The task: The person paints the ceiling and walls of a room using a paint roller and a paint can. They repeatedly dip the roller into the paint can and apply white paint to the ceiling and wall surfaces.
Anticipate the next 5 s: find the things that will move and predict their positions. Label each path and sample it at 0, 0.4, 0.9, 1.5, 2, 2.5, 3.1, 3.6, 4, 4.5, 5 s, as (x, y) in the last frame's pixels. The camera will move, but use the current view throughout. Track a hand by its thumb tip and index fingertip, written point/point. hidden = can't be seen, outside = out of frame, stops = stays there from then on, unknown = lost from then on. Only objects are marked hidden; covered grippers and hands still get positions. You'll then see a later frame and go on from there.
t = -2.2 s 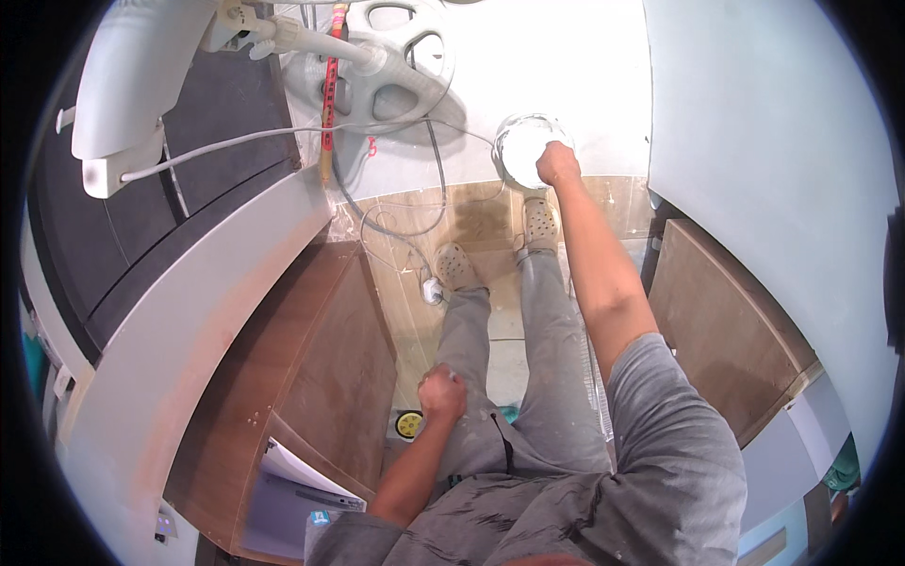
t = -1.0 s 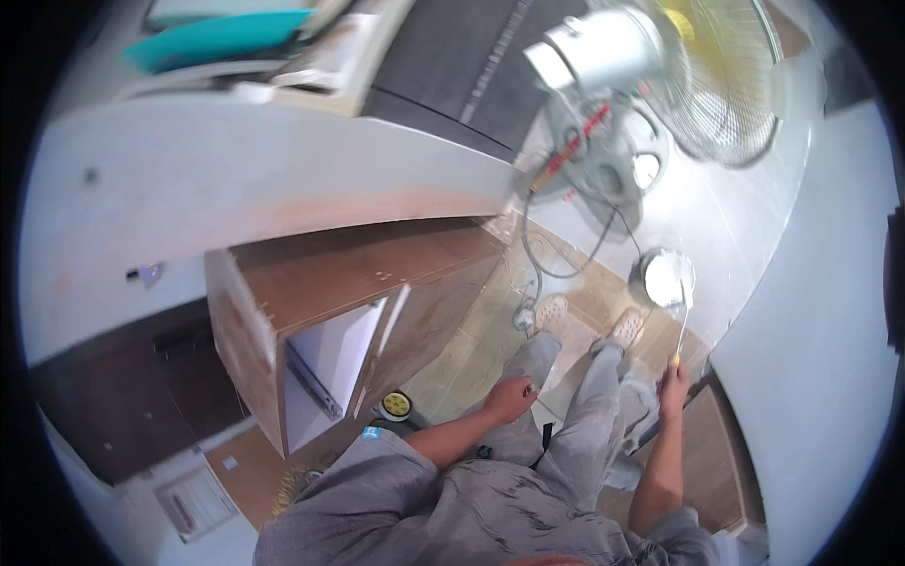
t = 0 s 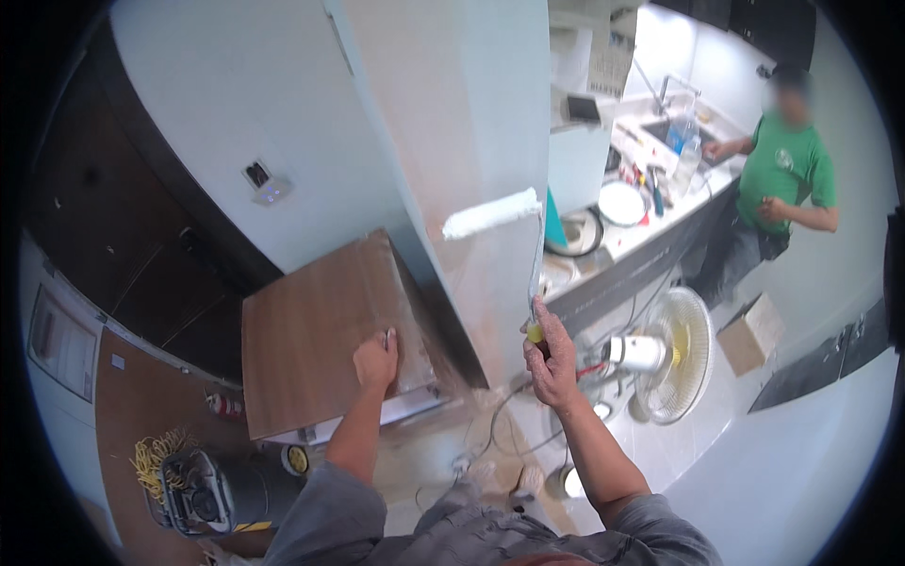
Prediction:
paint roller with yellow handle: (537, 255) (526, 137) hidden hidden hidden hidden (518, 253) (514, 330) (517, 268) outside hidden
left hand: (392, 331)/(386, 345) (396, 332)/(391, 344) (401, 333)/(398, 340) stops
right hand: (530, 344)/(532, 304) (528, 261)/(534, 199) unknown

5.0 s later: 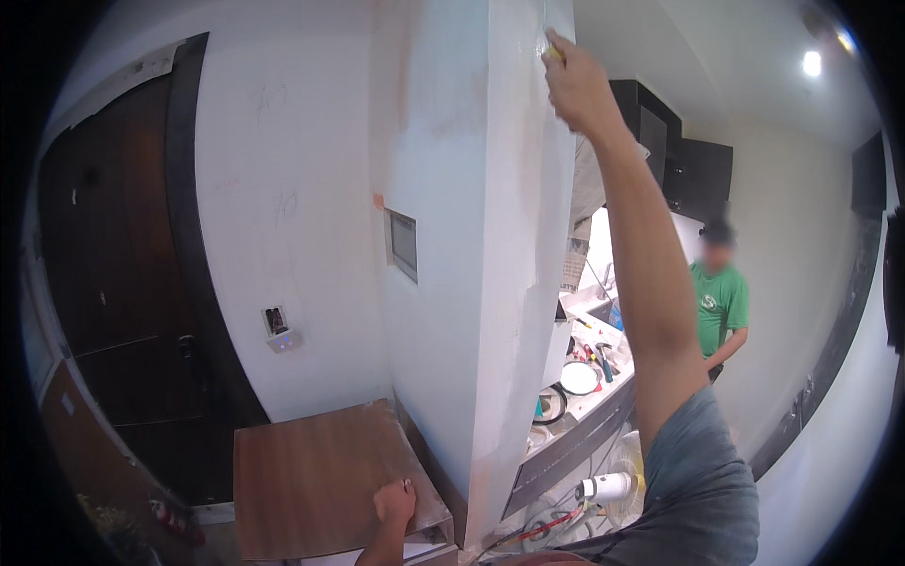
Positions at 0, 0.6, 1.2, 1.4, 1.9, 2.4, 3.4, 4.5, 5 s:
paint roller with yellow handle: (547, 31) (578, 57) (559, 199) (552, 298) (525, 449) (542, 387) (607, 45) (576, 290) (546, 439)
right hand: (546, 55)/(549, 37) (556, 19)/(554, 8) (567, 282)/(570, 240) (554, 372)/(558, 336) (538, 498)/(536, 473) (550, 448)/(552, 418) (594, 20)/(588, 4) (579, 361)/(581, 330) (560, 485)/(557, 462)

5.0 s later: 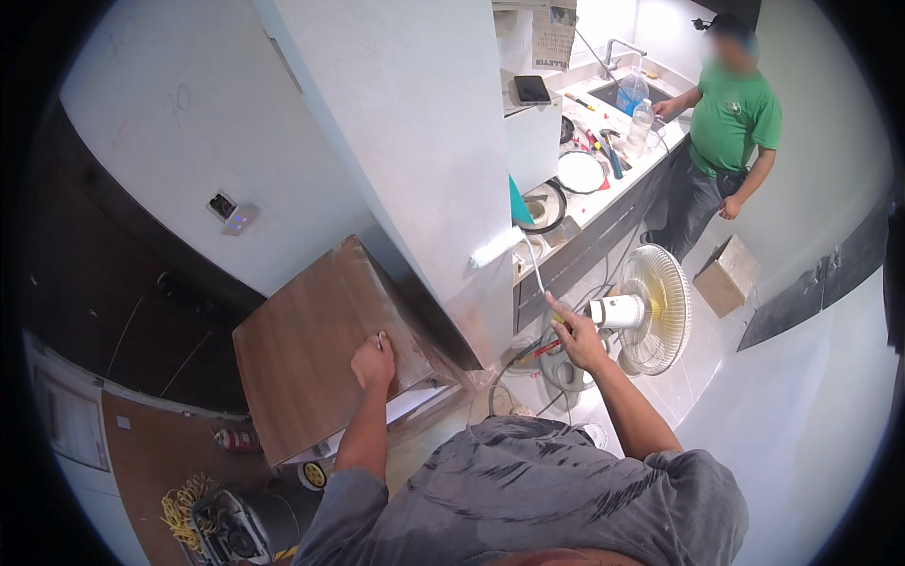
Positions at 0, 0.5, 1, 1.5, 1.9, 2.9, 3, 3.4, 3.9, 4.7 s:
paint roller with yellow handle: (533, 263) (534, 270) (534, 159) (535, 282) (536, 190) hidden hidden hidden hidden (506, 39)
right hand: (554, 325)/(549, 294) (556, 328)/(551, 299) (555, 255)/(554, 212) (560, 334)/(553, 308) (560, 272)/(558, 233) unknown

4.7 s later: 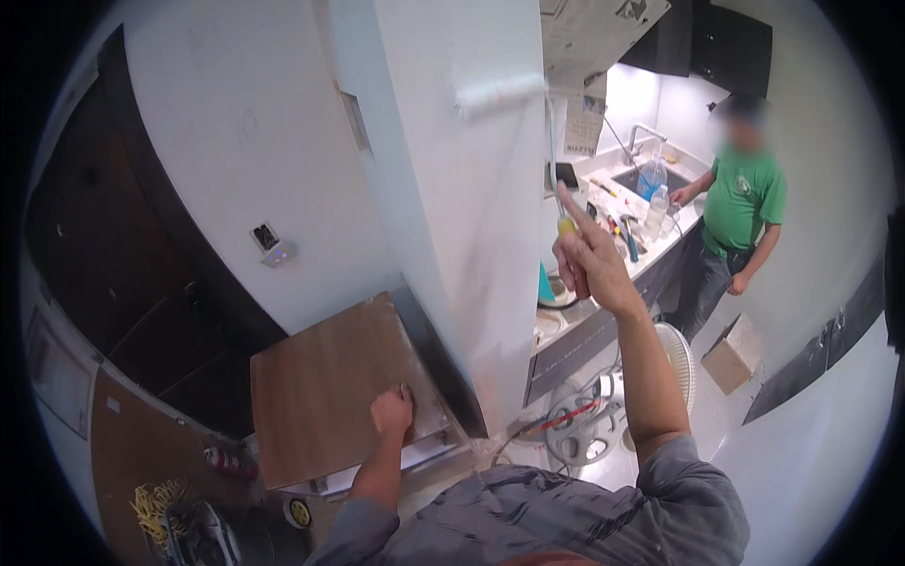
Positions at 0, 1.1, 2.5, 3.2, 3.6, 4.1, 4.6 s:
paint roller with yellow handle: (550, 139) (523, 306) (495, 232) outside hidden hidden hidden
right hand: (562, 236)/(560, 194) (537, 373)/(532, 342) (506, 324)/(503, 281) outside unknown

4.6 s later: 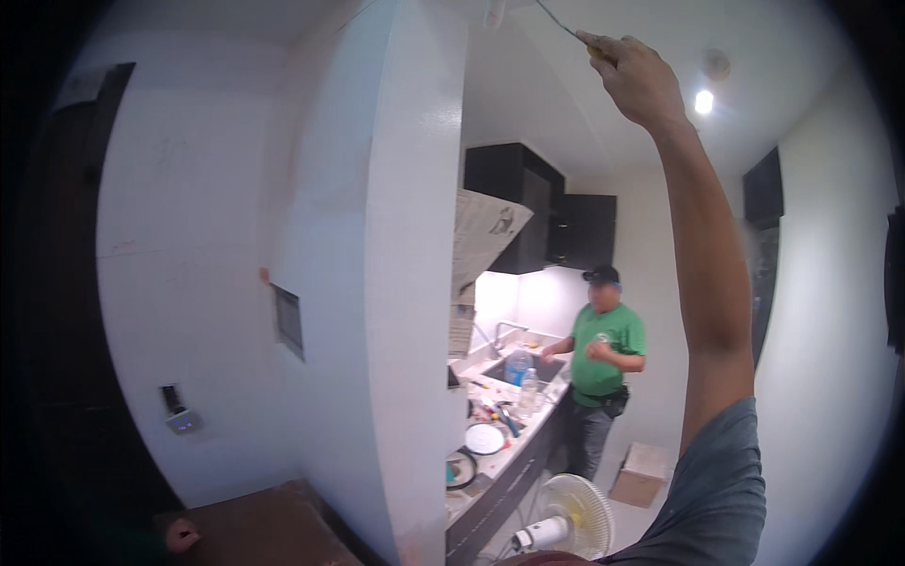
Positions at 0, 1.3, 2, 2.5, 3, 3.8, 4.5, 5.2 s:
paint roller with yellow handle: (556, 20) hidden (728, 2) hidden (829, 442) outside outside (681, 561)
left hand: outside outside (371, 565)/(363, 565) outside outside outside outside outside
right hand: (599, 58)/(587, 35) outside (743, 9)/outside unknown

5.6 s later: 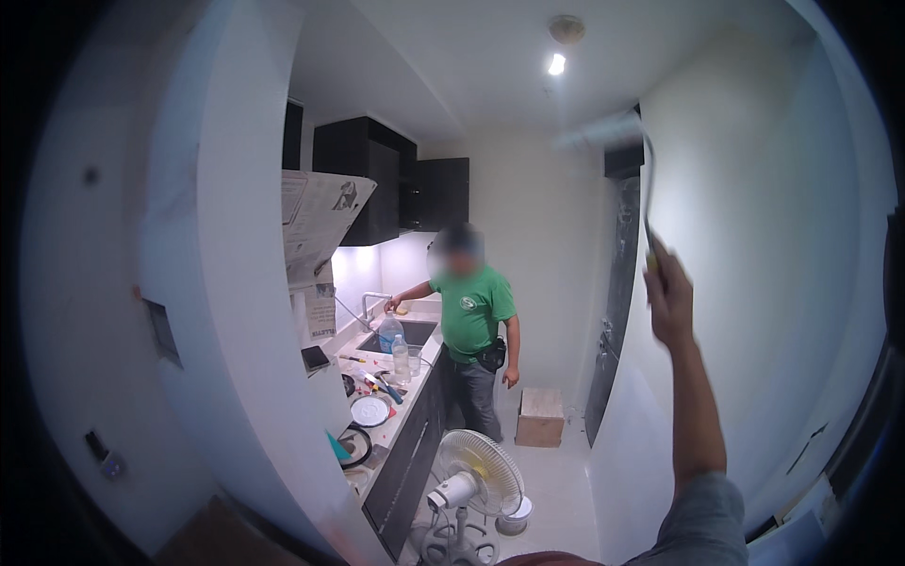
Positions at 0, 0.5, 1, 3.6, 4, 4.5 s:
paint roller with yellow handle: (648, 191) (446, 3) hidden (455, 429) (433, 444) (438, 456)
right hand: (653, 273)/(655, 236) (462, 6)/outside (365, 10)/(360, 15) (458, 484)/(452, 468) (447, 510)/(442, 491) (450, 518)/(446, 498)

